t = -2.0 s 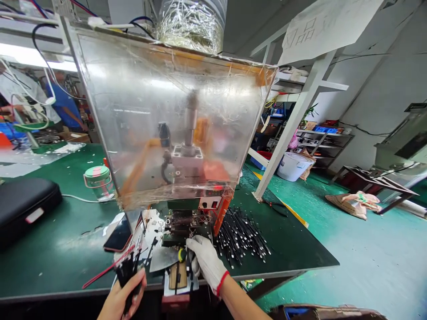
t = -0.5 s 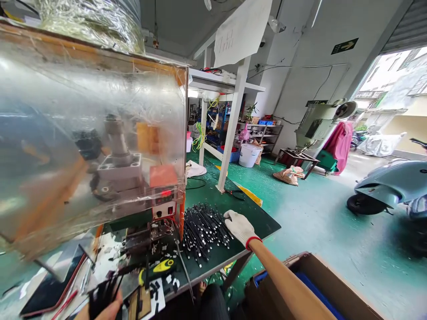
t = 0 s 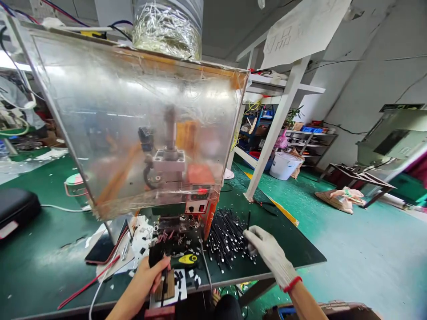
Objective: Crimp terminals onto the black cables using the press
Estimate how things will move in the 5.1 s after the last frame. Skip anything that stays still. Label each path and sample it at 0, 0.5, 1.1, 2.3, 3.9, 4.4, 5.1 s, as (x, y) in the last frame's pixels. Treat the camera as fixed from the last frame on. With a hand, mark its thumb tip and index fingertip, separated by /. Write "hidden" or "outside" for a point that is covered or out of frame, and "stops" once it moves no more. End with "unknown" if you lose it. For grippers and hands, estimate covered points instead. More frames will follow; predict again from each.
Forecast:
bundle of black cables: (157, 258) (115, 283) (115, 292) (163, 258) (114, 292) (138, 273) (163, 253)
single black cable: (249, 224) (177, 272) (177, 271) hidden hidden hidden hidden
left hand: (171, 254)/(169, 271) (133, 276)/(136, 293) (134, 282)/(133, 306) (178, 259)/(172, 264) (134, 285)/(134, 301) unknown
right hand: (245, 233)/(245, 238) (174, 250)/(174, 259) (174, 243)/(174, 252) (255, 238)/(255, 240) (173, 241)/(175, 250) (194, 293)/(195, 301) (255, 234)/(256, 239)

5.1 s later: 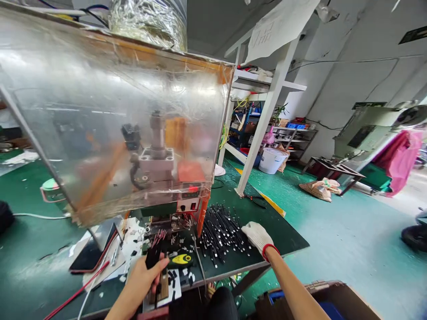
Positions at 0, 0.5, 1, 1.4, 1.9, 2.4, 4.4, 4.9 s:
bundle of black cables: (154, 255) (117, 280) (96, 302) (104, 299) (144, 288) (142, 264) (133, 286) (143, 271)
single black cable: hidden (179, 271) (168, 268) (166, 267) hidden hidden hidden hidden
left hand: (170, 256)/(166, 261) (135, 268)/(139, 281) (116, 291)/(124, 304) (124, 289)/(128, 298) (149, 304)/(143, 312) (160, 265)/(157, 266) (144, 292)/(139, 300) unknown
right hand: (246, 228)/(247, 233) (179, 251)/(178, 260) (164, 243)/(164, 252) (165, 243)/(165, 251) (176, 293)/(182, 300) (246, 237)/(246, 238) (163, 278)/(168, 286) (243, 216)/(242, 217)

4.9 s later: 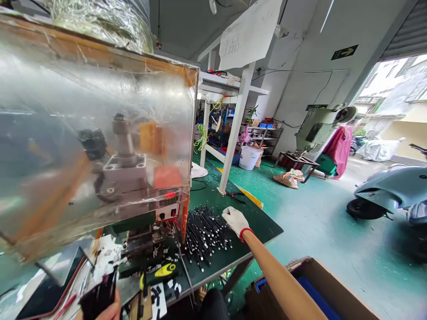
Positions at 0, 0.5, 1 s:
bundle of black cables: (118, 296) (128, 279) (76, 314)
single black cable: hidden (217, 205) (149, 292)
right hand: (225, 214)/(224, 215) (218, 209)/(217, 211) (145, 268)/(147, 276)

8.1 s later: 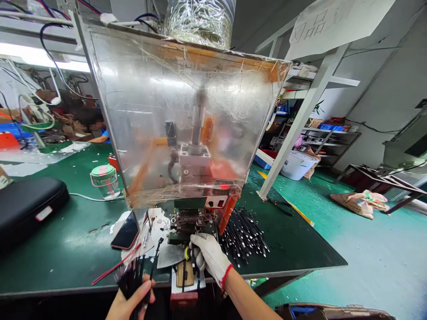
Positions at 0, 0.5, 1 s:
bundle of black cables: hidden (140, 279) (154, 287)
right hand: (190, 235)/(191, 245) (196, 238)/(200, 249) (241, 276)/(244, 286)

